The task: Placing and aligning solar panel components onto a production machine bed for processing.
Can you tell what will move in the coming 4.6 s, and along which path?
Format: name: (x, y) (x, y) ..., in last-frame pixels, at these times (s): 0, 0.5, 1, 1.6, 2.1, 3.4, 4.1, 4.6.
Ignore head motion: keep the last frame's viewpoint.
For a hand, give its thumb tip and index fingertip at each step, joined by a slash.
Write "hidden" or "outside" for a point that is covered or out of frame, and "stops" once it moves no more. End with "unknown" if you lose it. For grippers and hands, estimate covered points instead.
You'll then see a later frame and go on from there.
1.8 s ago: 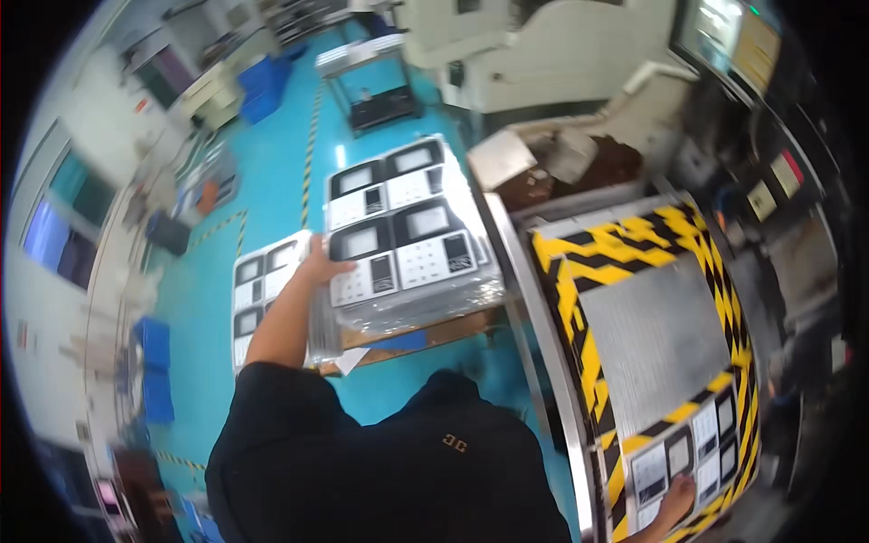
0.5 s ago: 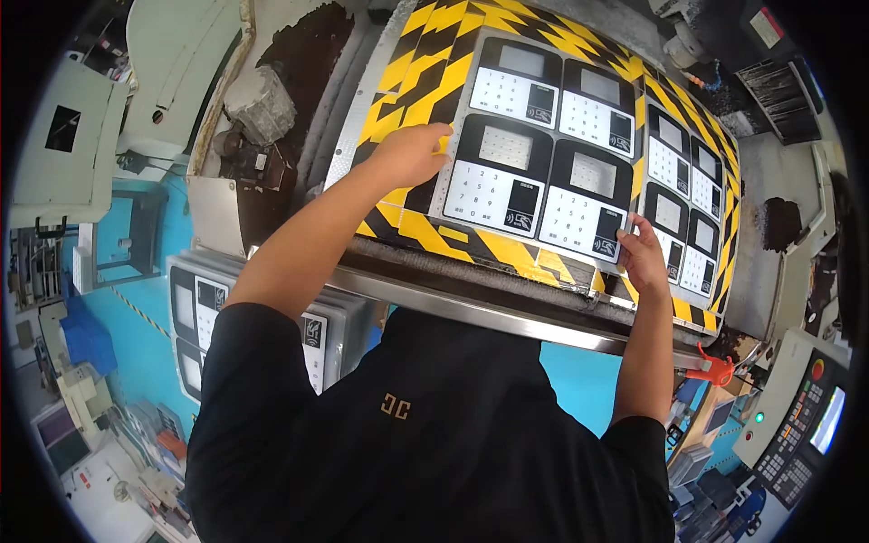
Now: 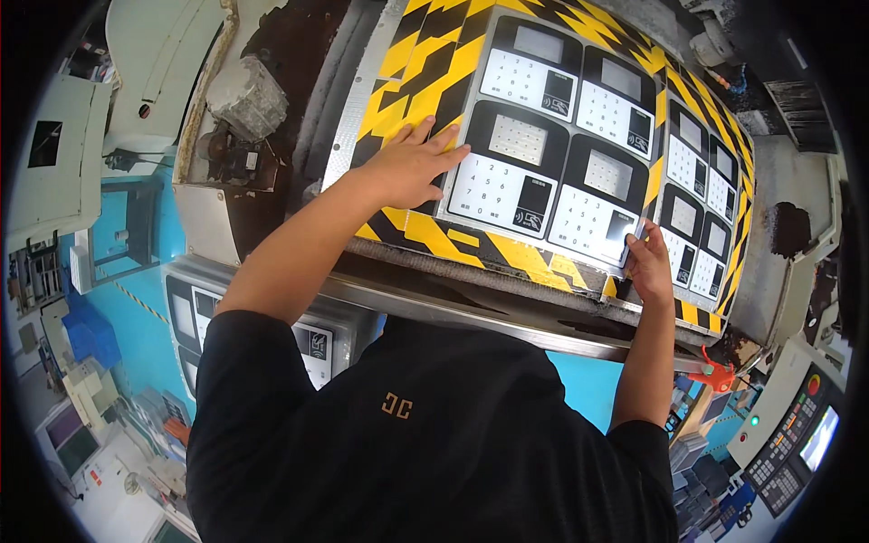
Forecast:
right hand: (631, 236)/(636, 220) (631, 238)/(637, 222) (631, 236)/(637, 221) (632, 237)/(637, 222) (631, 236)/(636, 221) (607, 235)/(637, 208) (605, 238)/(637, 207) (610, 243)/(639, 212)

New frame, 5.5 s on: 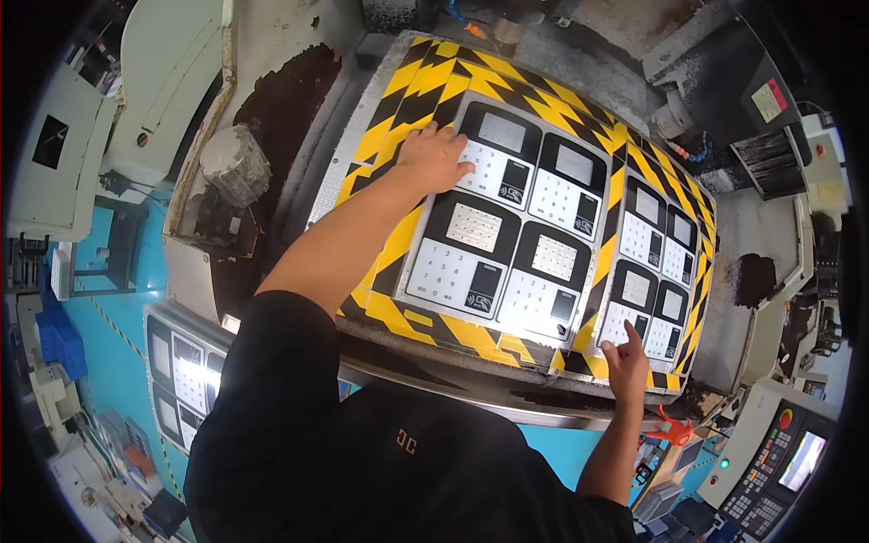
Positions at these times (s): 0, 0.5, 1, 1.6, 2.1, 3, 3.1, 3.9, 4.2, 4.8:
left hand: (470, 164)/(460, 138) (530, 232)/(535, 202) (574, 332)/(595, 301) (572, 334)/(591, 306) (573, 334)/(592, 305) (577, 340)/(605, 302) (577, 340)/(606, 300) (577, 344)/(612, 300) stops
right hand: (606, 345)/(630, 323) (740, 370)/(739, 366) (681, 336)/(677, 330) (671, 341)/(672, 331) (674, 341)/(675, 331) (674, 341)/(674, 332) (674, 340)/(674, 331) (671, 343)/(672, 334) (675, 341)/(676, 333) (663, 348)/(682, 321)

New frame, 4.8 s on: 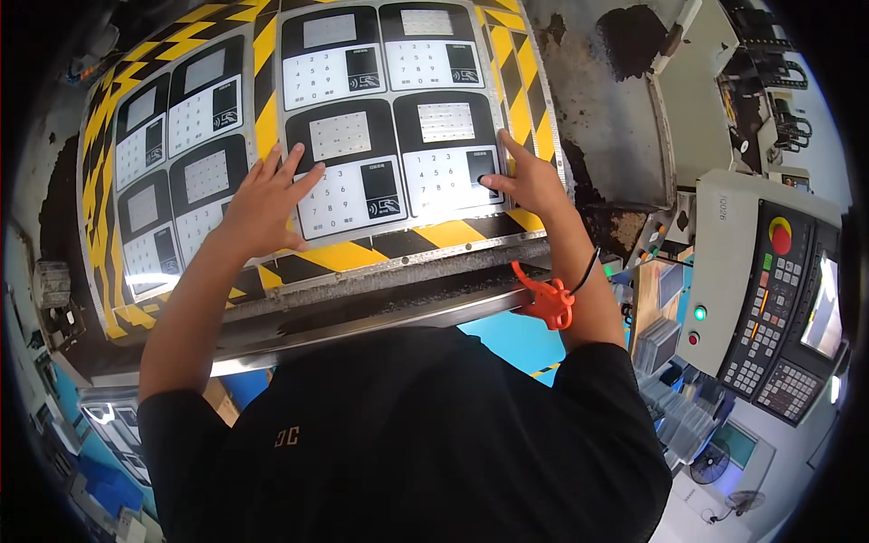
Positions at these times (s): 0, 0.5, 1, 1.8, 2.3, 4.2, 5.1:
orange air blow gun: (550, 301) (550, 301) (550, 301) (550, 301) (358, 180) (357, 392) (357, 392)
left hand: (299, 250)/(319, 168) (286, 242)/(316, 167) (292, 233)/(322, 165) (296, 234)/(329, 167) (287, 224)/(302, 160) (439, 441)/(426, 428) (607, 393)/(605, 383)
right hand: (485, 182)/(506, 131) (485, 179)/(502, 131) (560, 163)/(586, 133) (644, 241)/(673, 236) (361, 202)/(396, 169) (487, 478)/(483, 472) (523, 454)/(522, 453)

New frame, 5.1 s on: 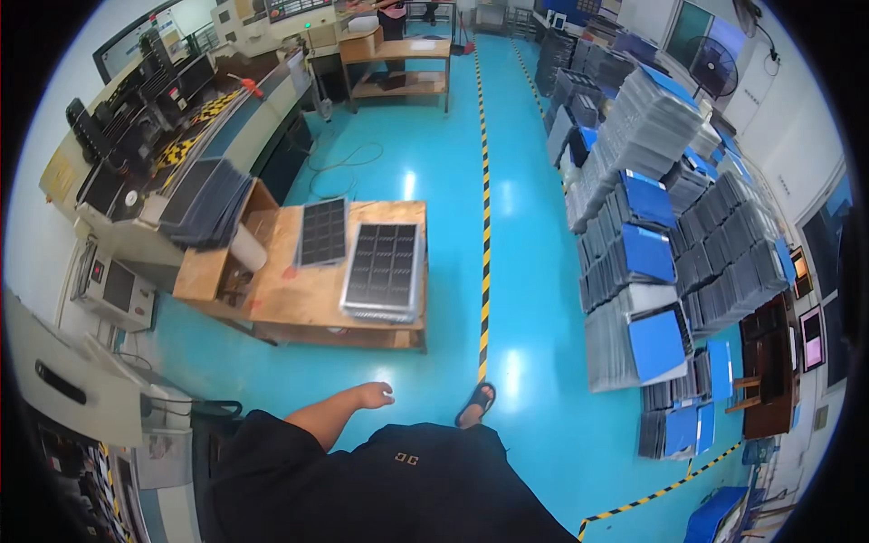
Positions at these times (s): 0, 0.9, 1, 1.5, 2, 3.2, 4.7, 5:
orange air blow gun: (251, 87) (251, 87) (251, 87) (251, 87) (251, 87) (251, 87) (212, 91) (185, 118)
left hand: (393, 400)/(389, 391) (460, 209)/(453, 214) (457, 178)/(451, 184) (461, 174)/(457, 185) (422, 121)/(419, 127) (390, 133)/(391, 142) (176, 186)/(172, 191) (171, 200)/(163, 208)
right hand: (521, 502)/(518, 503) (576, 261)/(578, 263) (564, 239)/(566, 239) (545, 136)/(546, 138) (513, 129)/(514, 133) (388, 103)/(388, 105) (217, 91)/(213, 95) (191, 114)/(190, 113)

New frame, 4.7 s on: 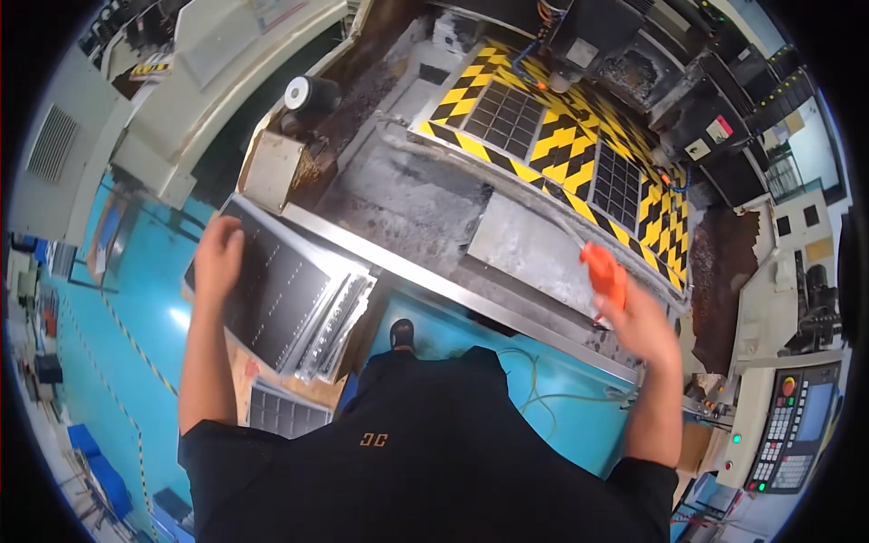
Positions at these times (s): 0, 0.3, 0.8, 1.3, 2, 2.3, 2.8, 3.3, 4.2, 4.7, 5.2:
orange air blow gun: (604, 276) (540, 169) (564, 158) (533, 124) (588, 178) (649, 206) (658, 248) (635, 204) (697, 291) stops
left hand: (239, 237)/(237, 225) (238, 219)/(228, 203) (255, 179)/(244, 162) (284, 136)/(275, 122) (291, 126)/(283, 115) (288, 128)/(278, 118) (284, 131)/(275, 121) (283, 131)/(274, 122) (409, 107)/(408, 94) (457, 129)/(447, 133) (457, 126)/(446, 123)
right hand: (587, 306)/(590, 279) (546, 191)/(564, 184) (554, 169)/(565, 174) (515, 139)/(525, 148) (600, 183)/(611, 175) (661, 212)/(672, 205) (658, 251)/(669, 254) (620, 209)/(632, 218) (679, 217)/(684, 220) (628, 223)/(630, 235) (632, 220)/(634, 231)

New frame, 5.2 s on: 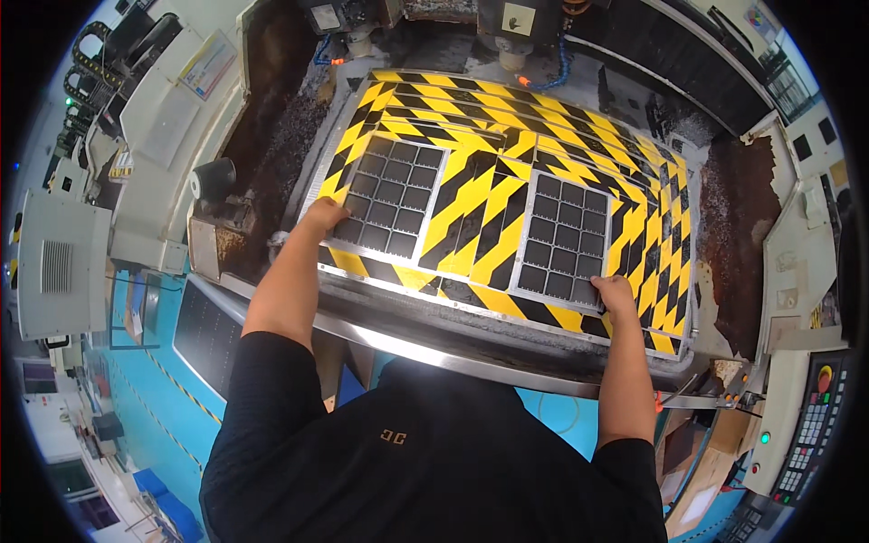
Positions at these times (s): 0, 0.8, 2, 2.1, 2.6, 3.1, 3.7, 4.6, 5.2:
orange air blow gun: (659, 402) hidden (454, 384) (456, 413) (500, 360) (528, 313) (409, 287) (452, 226) (424, 222)
black grid panel sheet: (388, 197) (294, 334) (291, 440) stops
black grid panel sheet: (563, 240) (300, 331) hidden hidden hidden hidden hidden hidden hidden
left hand: (345, 215)/(340, 209) (274, 398)/(271, 350) (408, 455)/(405, 434) (407, 458)/(406, 444) (283, 432)/(282, 383) (194, 344)/(187, 331) unknown
right hand: (594, 272)/(598, 286) (483, 280)/(481, 253) (463, 363)/(442, 374) (518, 364)/(512, 371) (416, 473)/(422, 445) (457, 416)/(470, 399) (385, 320)/(411, 306) (433, 229)/(449, 235) (404, 246)/(427, 248)

